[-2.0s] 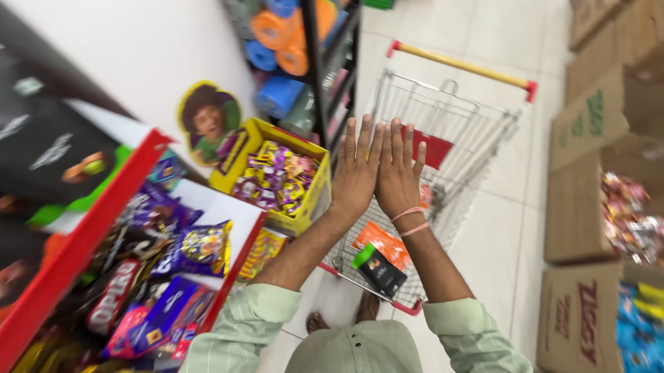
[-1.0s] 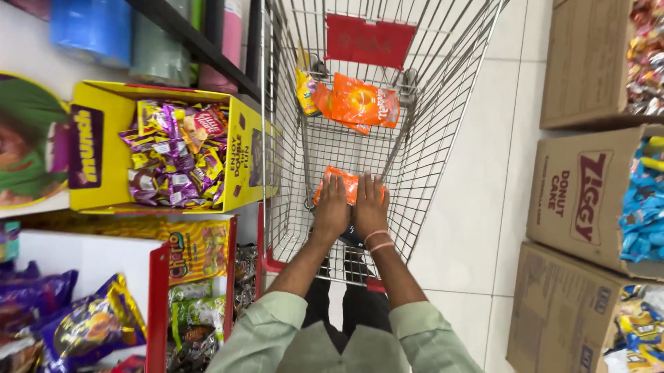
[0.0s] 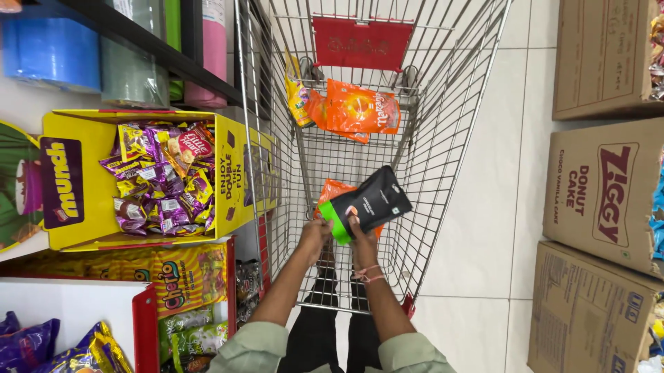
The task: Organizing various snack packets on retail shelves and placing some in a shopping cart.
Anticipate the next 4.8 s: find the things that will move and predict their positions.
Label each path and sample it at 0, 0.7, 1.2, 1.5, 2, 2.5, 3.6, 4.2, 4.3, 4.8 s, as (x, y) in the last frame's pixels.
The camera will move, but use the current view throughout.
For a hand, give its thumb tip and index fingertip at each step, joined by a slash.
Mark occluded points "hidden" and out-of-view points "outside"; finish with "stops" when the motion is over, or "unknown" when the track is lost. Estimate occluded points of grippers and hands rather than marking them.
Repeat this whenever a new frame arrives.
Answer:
black Chocolate Paan pouch: (366, 205) (342, 209) (347, 193) (334, 204) outside hidden hidden hidden hidden hidden
left hand: (332, 221)/(334, 224) (316, 193)/(319, 193) (332, 234)/(328, 200) (323, 241)/(313, 196) (201, 328)/(104, 269) outside unknown
right hand: (353, 219)/(354, 212) (336, 231)/(340, 219) (338, 213)/(342, 199) (326, 214)/(329, 195) (172, 275)/(152, 226) unknown

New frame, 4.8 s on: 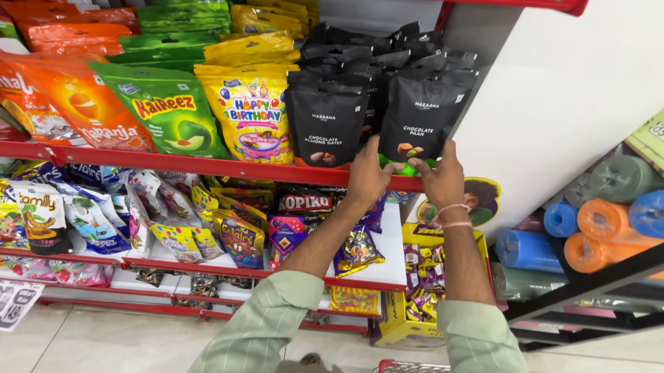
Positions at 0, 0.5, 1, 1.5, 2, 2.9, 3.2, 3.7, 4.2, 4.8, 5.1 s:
black Chocolate Paan pouch: (421, 121) (411, 122) (413, 126) (410, 129) (410, 132) (394, 142) stops
left hand: (399, 165)/(380, 134) (402, 170)/(379, 140) (400, 170)/(379, 140) (403, 172)/(378, 142) (397, 175)/(375, 138) (436, 207)/(450, 174) (479, 246)/(509, 218) outside outside outside outside
right hand: (411, 160)/(436, 146) (409, 162)/(437, 144) (410, 165)/(441, 154) (410, 174)/(439, 157) (409, 173)/(441, 151) (448, 201)/(468, 171) (494, 245)/(517, 217) outside outside outside outside

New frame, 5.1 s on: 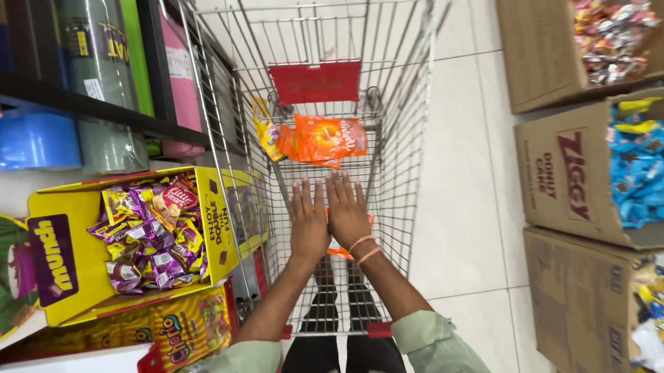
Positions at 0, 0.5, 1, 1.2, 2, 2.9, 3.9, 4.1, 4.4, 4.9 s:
orange Naranja candy pouch: (330, 138) (330, 138) (331, 136) (311, 144) (246, 189) hidden hidden hidden hidden hidden
left hand: (325, 220)/(316, 182) (319, 183)/(314, 177) (318, 174)/(317, 182) (314, 186)/(311, 192) (283, 171)/(282, 165) (250, 211)/(202, 153) outside outside outside outside
right hand: (333, 208)/(331, 177) (338, 199)/(335, 176) (339, 198)/(339, 174) (338, 208)/(344, 172) (316, 196)/(316, 179) (224, 164)/(224, 109) outside unknown

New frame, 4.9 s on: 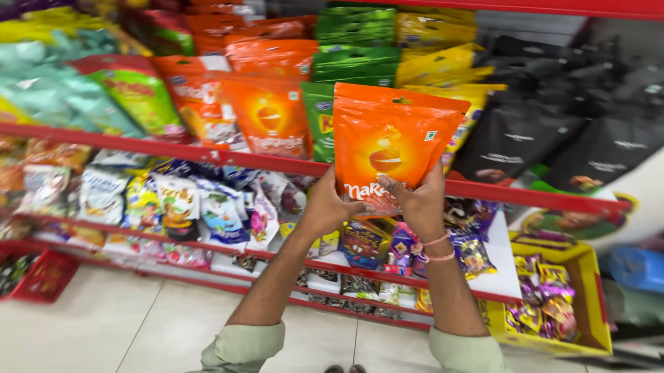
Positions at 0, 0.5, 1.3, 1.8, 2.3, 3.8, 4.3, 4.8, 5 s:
orange Naranja candy pouch: (390, 151) (297, 127) (258, 105) (261, 95) (264, 91) (254, 91) stops
left hand: (373, 209)/(357, 168) (302, 187)/(280, 150) (264, 152)/(248, 127) (262, 142)/(245, 115) (260, 141)/(241, 111) (257, 143)/(236, 115) (262, 144)/(239, 119) (256, 140)/(226, 106) (263, 149)/(262, 122)
right hand: (378, 177)/(405, 142) (296, 156)/(319, 123) (271, 149)/(302, 110) (270, 146)/(302, 108) (276, 135)/(302, 104) (267, 137)/(290, 105) (277, 140)/(285, 107) (267, 152)/(270, 120) (274, 159)/(278, 129)

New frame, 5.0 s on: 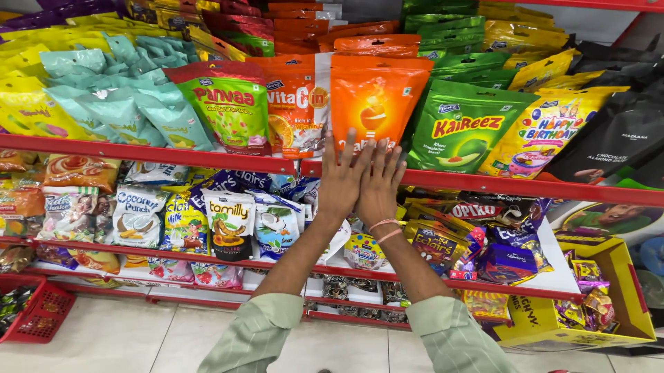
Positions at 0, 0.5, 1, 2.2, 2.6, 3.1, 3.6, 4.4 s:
left hand: (361, 167)/(371, 140) (357, 183)/(358, 150) (366, 178)/(369, 144) (534, 240)/(561, 211) outside outside outside outside
right hand: (363, 177)/(373, 145) (367, 184)/(366, 152) (373, 181)/(375, 147) (531, 247)/(569, 219) outside outside outside outside

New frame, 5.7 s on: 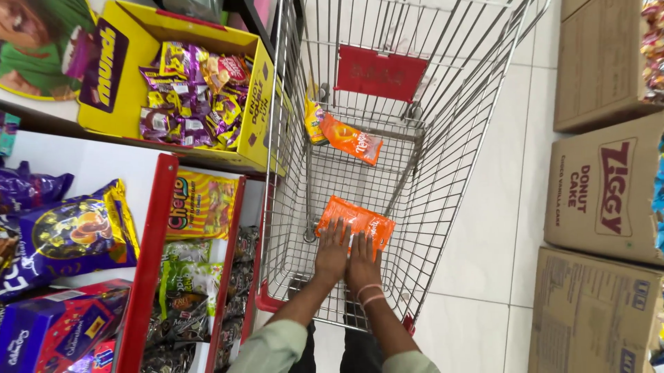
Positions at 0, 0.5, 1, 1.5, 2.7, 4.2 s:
orange Naranja candy pouch: (356, 223) (358, 234) (352, 210) (352, 194) outside hidden
left hand: (344, 250)/(346, 223) (336, 235)/(353, 219) (346, 219)/(348, 219) (345, 220)/(343, 201) outside unknown
right hand: (350, 261)/(358, 234) (347, 262)/(362, 244) (362, 242)/(378, 230) (359, 224)/(364, 211) outside unknown

